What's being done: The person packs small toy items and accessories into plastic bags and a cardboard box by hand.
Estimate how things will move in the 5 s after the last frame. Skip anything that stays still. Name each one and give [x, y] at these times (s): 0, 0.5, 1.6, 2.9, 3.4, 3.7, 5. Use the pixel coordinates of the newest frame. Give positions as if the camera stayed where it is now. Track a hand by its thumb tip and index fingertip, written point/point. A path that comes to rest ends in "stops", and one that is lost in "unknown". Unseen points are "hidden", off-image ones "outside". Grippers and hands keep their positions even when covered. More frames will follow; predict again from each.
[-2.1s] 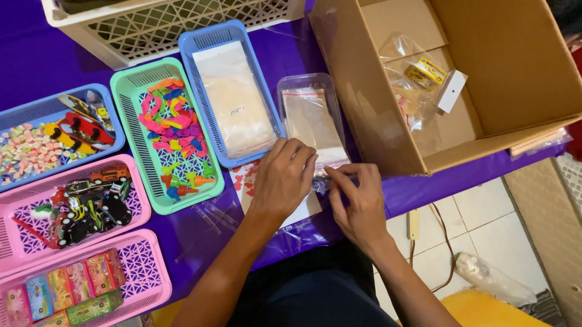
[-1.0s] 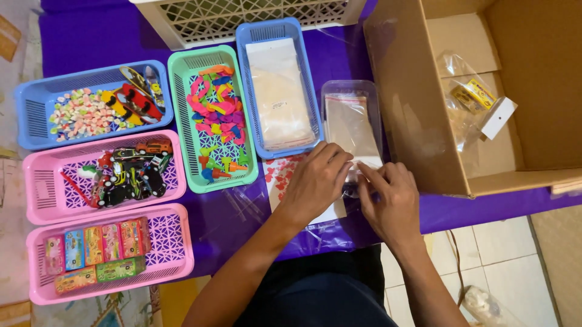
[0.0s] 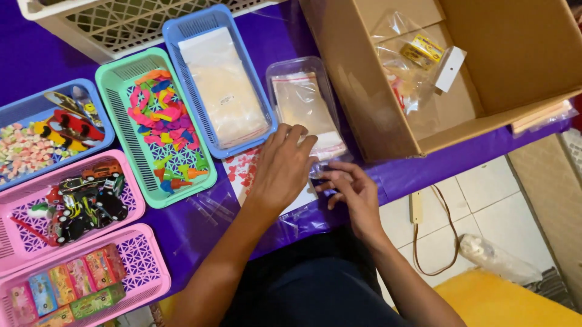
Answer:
small clear plastic bag: [314, 136] [315, 139] [319, 143] [331, 163] [340, 183] [336, 205] [262, 234]
left hand: [312, 157]/[314, 141] [318, 142]/[316, 142] [318, 146]/[317, 144] [316, 152]/[316, 144] [317, 152]/[316, 143] [320, 158]/[315, 141] [232, 254]/[210, 242]
right hand: [334, 174]/[331, 164] [335, 171]/[346, 168] [319, 153]/[317, 153] [344, 183]/[339, 182] [352, 197]/[347, 201] [350, 225]/[345, 235] [273, 252]/[271, 252]

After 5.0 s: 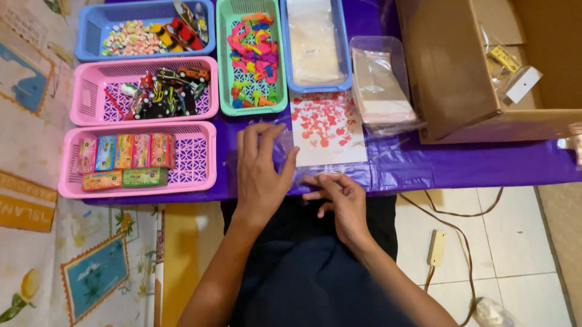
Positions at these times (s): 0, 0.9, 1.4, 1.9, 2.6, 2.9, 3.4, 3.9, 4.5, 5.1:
small clear plastic bag: [305, 174] [310, 178] [310, 181] [309, 179] [304, 174] [280, 154] [275, 151] stops
blue and green toy car with striped white roof: hidden hidden hidden hidden hidden hidden [167, 77] [164, 80] [216, 86] [330, 161]
left hand: [295, 148]/[283, 126] [305, 175]/[302, 166] [307, 175]/[300, 175] [298, 172]/[295, 173] [288, 169]/[284, 168] [250, 147]/[245, 144] [169, 103]/[162, 97] [164, 99]/[159, 95] [215, 110]/[197, 81] [321, 175]/[313, 154]
right hand: [321, 176]/[317, 180] [317, 183]/[312, 184] [316, 187]/[311, 187] [317, 185]/[312, 184] [324, 179]/[324, 171] [272, 146]/[270, 135] [192, 84]/[181, 76] [168, 86]/[169, 74] [236, 91]/[236, 75] [348, 170]/[352, 150]

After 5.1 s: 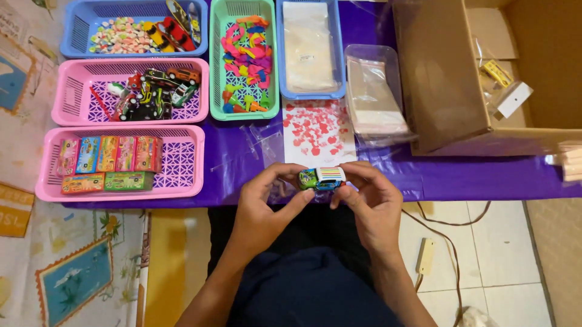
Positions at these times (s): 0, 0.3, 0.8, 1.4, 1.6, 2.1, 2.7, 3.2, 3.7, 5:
blue and green toy car with striped white roof: [321, 178] [323, 186] [315, 185] [315, 190] [322, 194] [326, 190] [329, 190] [324, 187] [325, 204] [327, 209]
left hand: [311, 192]/[304, 170] [313, 197]/[306, 178] [306, 196]/[296, 181] [319, 209]/[296, 191] [326, 207]/[308, 206] [331, 208]/[317, 186] [335, 210]/[319, 188] [327, 203]/[312, 186] [314, 201]/[323, 177] [317, 208]/[326, 194]
right hand: [339, 186]/[344, 166] [344, 192]/[344, 173] [340, 188]/[336, 175] [337, 188]/[324, 170] [330, 180]/[309, 172] [335, 177]/[316, 170] [337, 177]/[317, 170] [337, 201]/[323, 172] [338, 224]/[326, 179] [353, 216]/[317, 191]

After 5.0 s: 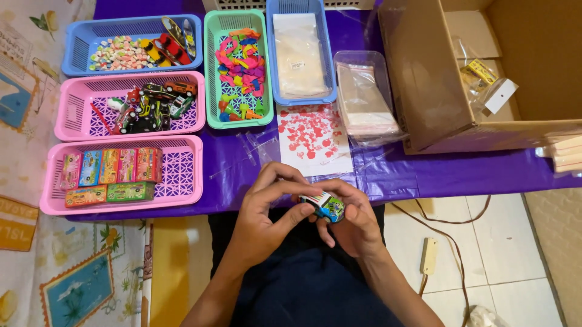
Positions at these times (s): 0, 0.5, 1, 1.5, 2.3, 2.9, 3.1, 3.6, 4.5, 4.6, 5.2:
blue and green toy car with striped white roof: [322, 204] [318, 194] [320, 187] [319, 188] [317, 188] [312, 191] [312, 191] [319, 188] [320, 190] [319, 188] [316, 194]
left hand: [312, 203]/[320, 190] [317, 200]/[319, 186] [310, 190]/[317, 177] [309, 200]/[319, 177] [304, 200]/[299, 168] [304, 197]/[298, 175] [305, 198]/[298, 175] [306, 200]/[301, 174] [294, 202]/[303, 178] [298, 199]/[303, 179] [300, 203]/[300, 183]
right hand: [347, 210]/[313, 189] [344, 192]/[311, 182] [331, 194]/[334, 213] [335, 191]/[309, 191] [331, 193]/[328, 192] [325, 199]/[324, 197] [324, 200]/[323, 198] [334, 196]/[330, 192] [337, 193]/[329, 191] [335, 191]/[330, 189] [298, 207]/[329, 156]

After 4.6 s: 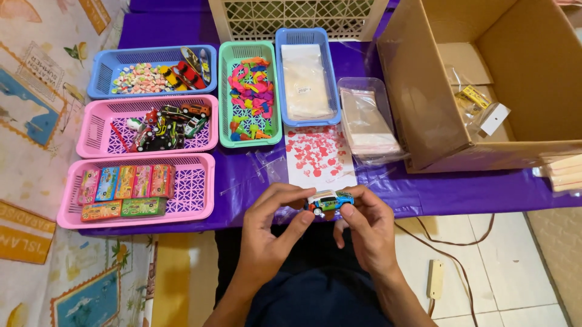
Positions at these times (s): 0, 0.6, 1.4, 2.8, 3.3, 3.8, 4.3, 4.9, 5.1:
blue and green toy car with striped white roof: [329, 202] [326, 207] [329, 214] [316, 191] [316, 201] [317, 209] [324, 187] [320, 175] [314, 168]
left hand: [311, 211]/[315, 193] [312, 215]/[311, 197] [312, 217]/[315, 201] [312, 208]/[310, 200] [337, 228]/[308, 175] [329, 219]/[314, 192] [304, 207]/[288, 174] [290, 203]/[286, 186] [287, 204]/[282, 191]
right hand: [344, 205]/[339, 204] [310, 220]/[338, 172] [317, 225]/[323, 203] [327, 215]/[323, 172] [328, 199]/[315, 197] [326, 204]/[313, 203] [334, 184]/[328, 180] [319, 177]/[325, 172] [315, 171]/[322, 166]

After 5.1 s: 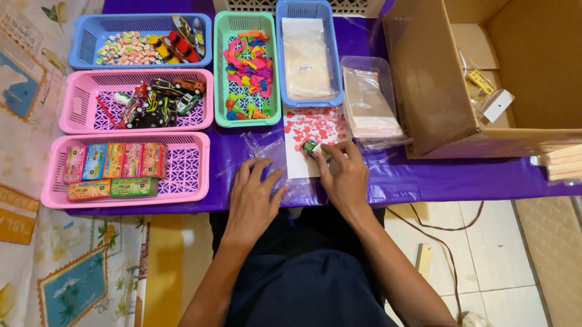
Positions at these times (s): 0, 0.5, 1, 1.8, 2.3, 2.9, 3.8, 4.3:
blue and green toy car with striped white roof: [315, 150] [319, 156] [326, 159] [314, 149] [319, 154] [332, 157] [330, 157] [322, 168]
left hand: [286, 187]/[280, 173] [297, 180]/[295, 163] [293, 181]/[292, 166] [285, 182]/[280, 169] [285, 182]/[281, 170] [286, 183]/[282, 170] [337, 207]/[329, 175] [334, 193]/[302, 147]
right hand: [315, 153]/[322, 148] [319, 162]/[328, 156] [331, 162]/[334, 155] [314, 154]/[323, 147] [322, 157]/[329, 150] [341, 158]/[340, 152] [343, 156]/[338, 155] [333, 165]/[330, 159]

